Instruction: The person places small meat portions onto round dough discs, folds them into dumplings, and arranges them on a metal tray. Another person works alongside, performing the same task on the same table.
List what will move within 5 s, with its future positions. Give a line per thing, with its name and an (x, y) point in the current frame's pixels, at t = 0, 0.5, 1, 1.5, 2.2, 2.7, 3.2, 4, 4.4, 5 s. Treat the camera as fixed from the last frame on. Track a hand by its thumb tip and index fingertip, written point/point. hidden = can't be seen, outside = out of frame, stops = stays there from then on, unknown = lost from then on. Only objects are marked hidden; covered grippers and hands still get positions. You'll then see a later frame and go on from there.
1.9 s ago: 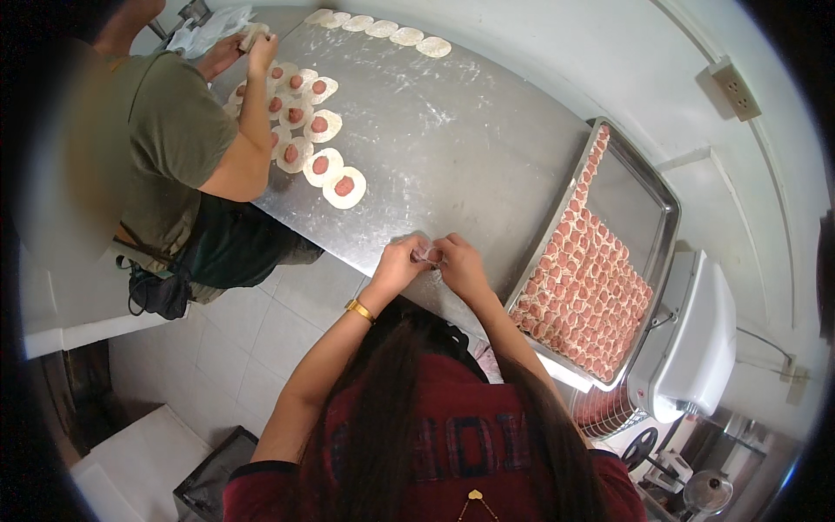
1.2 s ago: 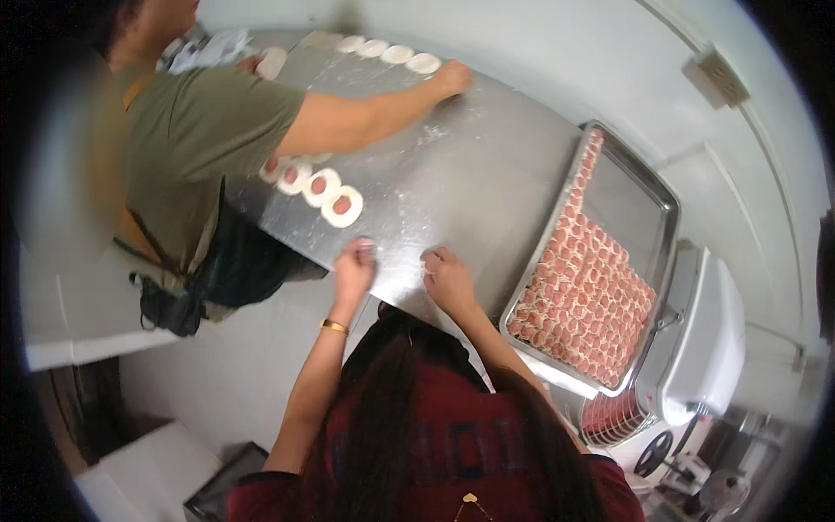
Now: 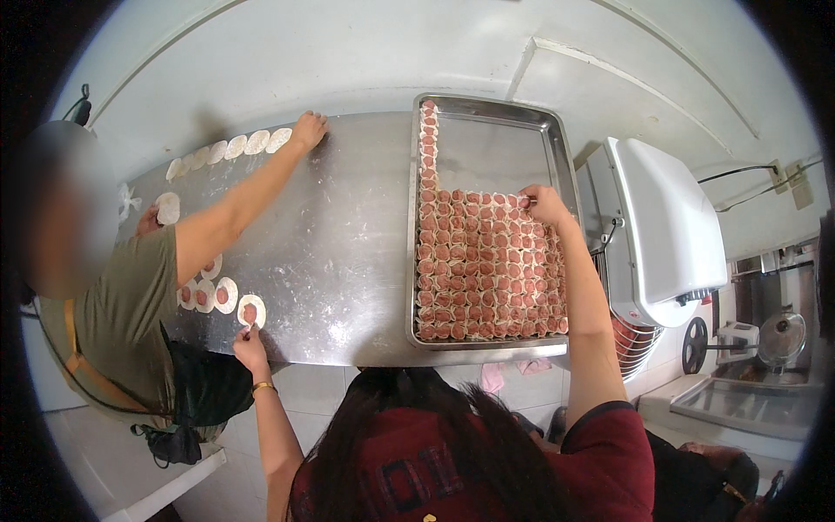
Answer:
meat dumpling in round wrapper: (250, 312) (250, 313) (250, 312) (251, 312) (322, 309) (321, 313) (319, 312) (333, 325) stops
left hand: (254, 326)/(247, 329) (253, 327)/(247, 329) (253, 328)/(250, 329) (244, 321)/(249, 314) (312, 315)/(312, 305) (320, 317)/(318, 307) (322, 326)/(317, 316) (344, 332)/(335, 318) stops
right hand: (527, 207)/(520, 193) (532, 202)/(521, 192) (525, 203)/(515, 195) (510, 180)/(502, 160) (344, 298)/(340, 293) (341, 311)/(335, 300) (347, 313)/(339, 301) (356, 319)/(342, 308) (350, 324)/(342, 315) (358, 314)/(344, 305)

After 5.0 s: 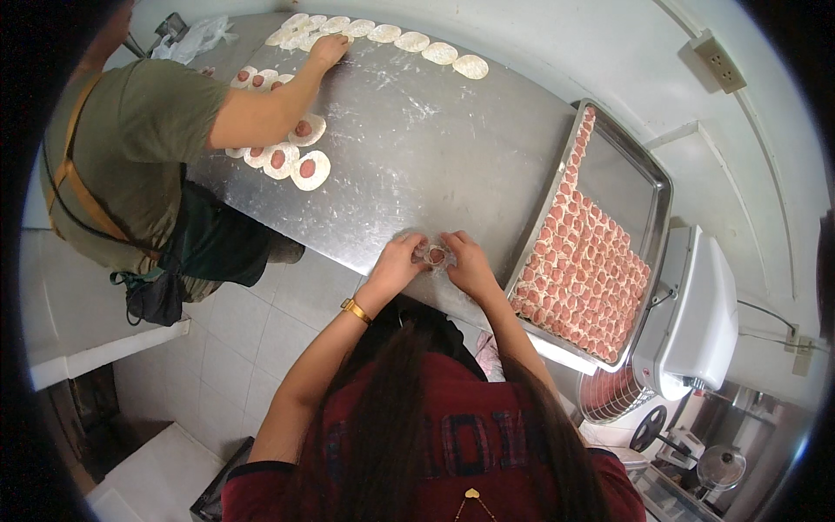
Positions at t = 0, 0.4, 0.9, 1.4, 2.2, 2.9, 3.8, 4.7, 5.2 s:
meat dumpling in round wrapper: (436, 256) (437, 251) (433, 248) (436, 248) (624, 232) (619, 237) (624, 236) hidden hidden
meat dumpling in round wrapper: (309, 170) (309, 170) (309, 170) (309, 170) (317, 193) (318, 196) (321, 198) (332, 202) (341, 203)
left hand: (428, 263)/(424, 248) (430, 261)/(426, 246) (428, 257)/(425, 243) (320, 217)/(310, 211) (314, 206)/(306, 211) (315, 211)/(307, 213) (312, 212)/(302, 213) (323, 211)/(315, 206) (331, 217)/(329, 204)
right hand: (449, 255)/(441, 241) (451, 252)/(444, 236) (448, 255)/(439, 236) (437, 258)/(430, 244) (624, 238)/(626, 227) (622, 242)/(617, 229) (625, 241)/(620, 231) (390, 208)/(382, 197) (364, 204)/(359, 193)

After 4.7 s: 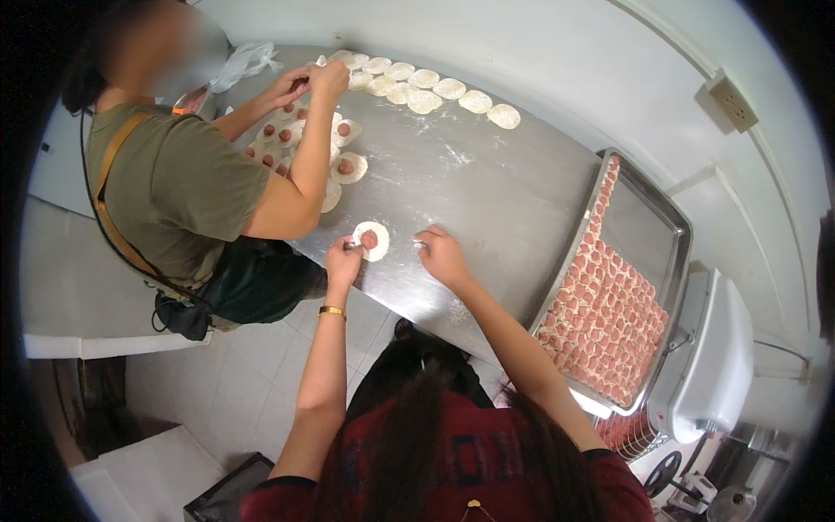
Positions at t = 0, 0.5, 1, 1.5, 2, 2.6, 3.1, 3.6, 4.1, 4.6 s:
meat dumpling in round wrapper: (369, 240) (378, 242) (392, 251) (432, 266) (446, 288) (451, 287) stops
left hand: (359, 247)/(352, 241) (367, 254)/(365, 241) (386, 260)/(385, 250) (422, 277)/(419, 263) (439, 295)/(436, 278) (446, 295)/(441, 282) (445, 297)/(444, 283) (448, 295)/(446, 281) (449, 294)/(448, 283) (365, 253)/(361, 249)
right hand: (424, 250)/(417, 239) (398, 244)/(394, 234) (405, 252)/(404, 240) (448, 271)/(447, 257) (452, 287)/(451, 275) (460, 290)/(454, 278) (464, 291)/(457, 281) (464, 294)/(458, 279) (461, 294)/(454, 276) (462, 297)/(451, 282)

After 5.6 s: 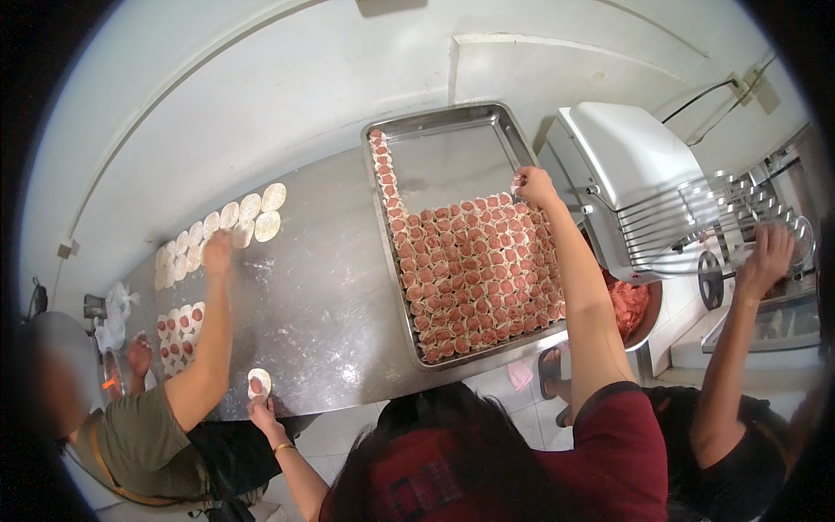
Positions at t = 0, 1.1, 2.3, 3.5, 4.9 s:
meat dumpling in round wrapper: (258, 385) (267, 385) (294, 363) (322, 361) (348, 374)
left hand: (258, 395)/(257, 393) (260, 397)/(263, 394) (291, 366)/(290, 355) (335, 369)/(325, 360) (372, 371)/(359, 365)
right hand: (520, 189)/(517, 177) (514, 195)/(500, 190) (331, 342)/(328, 336) (356, 352)/(348, 342) (375, 360)/(361, 355)

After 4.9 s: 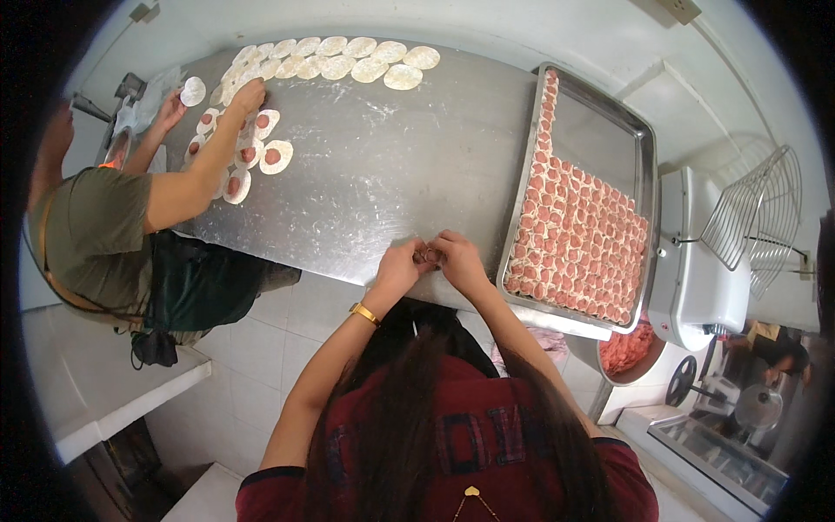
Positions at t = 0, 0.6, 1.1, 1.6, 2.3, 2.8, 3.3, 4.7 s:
meat dumpling in round wrapper: (428, 256) (433, 248) (424, 249) (451, 250) (640, 201) (627, 201) (627, 200) hidden
meat dumpling in round wrapper: (236, 185) (236, 185) (236, 185) (236, 185) (270, 216) (290, 222) (292, 222) (376, 230)
left hand: (431, 265)/(421, 254) (426, 255)/(422, 242) (418, 254)/(414, 242) (246, 201)/(239, 207) (262, 225)/(262, 219) (284, 231)/(283, 226) (279, 224)/(282, 219) (365, 243)/(367, 226)
right hand: (442, 256)/(432, 245) (445, 246)/(437, 241) (441, 255)/(430, 235) (455, 258)/(454, 240) (640, 207)/(641, 195) (629, 208)/(623, 194) (632, 206)/(626, 194) (399, 227)/(396, 216)

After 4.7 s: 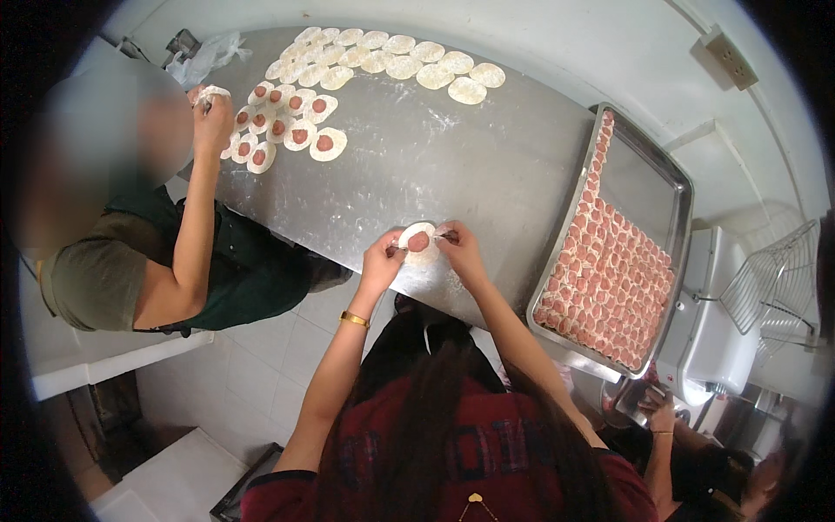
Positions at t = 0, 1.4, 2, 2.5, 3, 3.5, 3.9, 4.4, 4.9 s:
meat dumpling in round wrapper: (417, 241) (443, 258) (448, 248) (460, 263) (467, 274) (464, 276) (466, 272) (470, 267) (462, 265)
left hand: (402, 252)/(406, 235) (425, 258)/(426, 244) (431, 251)/(431, 246) (447, 270)/(444, 260) (457, 280)/(456, 261) (459, 283)/(455, 268) (460, 276)/(457, 261) (465, 270)/(457, 262) (452, 255)/(452, 253)
right hand: (439, 242)/(438, 231) (452, 264)/(451, 249) (449, 264)/(455, 246) (465, 273)/(468, 252) (473, 274)/(471, 263) (477, 279)/(471, 265) (479, 279)/(472, 264) (477, 275)/(474, 256) (467, 273)/(464, 260)

